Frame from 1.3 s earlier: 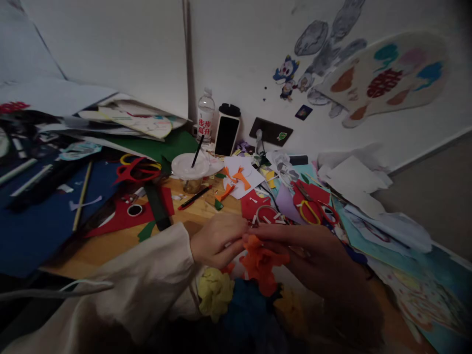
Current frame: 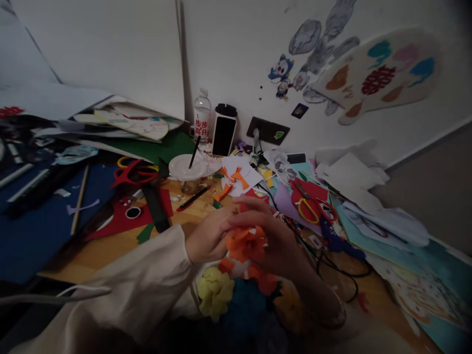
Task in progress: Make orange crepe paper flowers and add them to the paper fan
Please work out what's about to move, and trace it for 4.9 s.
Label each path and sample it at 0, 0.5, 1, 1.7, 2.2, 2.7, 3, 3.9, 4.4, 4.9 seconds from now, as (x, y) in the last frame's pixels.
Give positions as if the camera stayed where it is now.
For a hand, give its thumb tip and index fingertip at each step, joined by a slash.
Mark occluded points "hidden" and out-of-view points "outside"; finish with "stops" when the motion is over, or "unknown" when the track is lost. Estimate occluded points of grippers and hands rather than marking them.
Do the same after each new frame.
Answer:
orange crepe paper flower on a wooden stick: (246, 243) (256, 244) (254, 238) (340, 187) (276, 193) (240, 196) (243, 194) (227, 203) (225, 202) (236, 255)
right hand: (235, 242)/(231, 226) (236, 232)/(238, 227) (244, 230)/(235, 217) (315, 200)/(298, 204) unknown

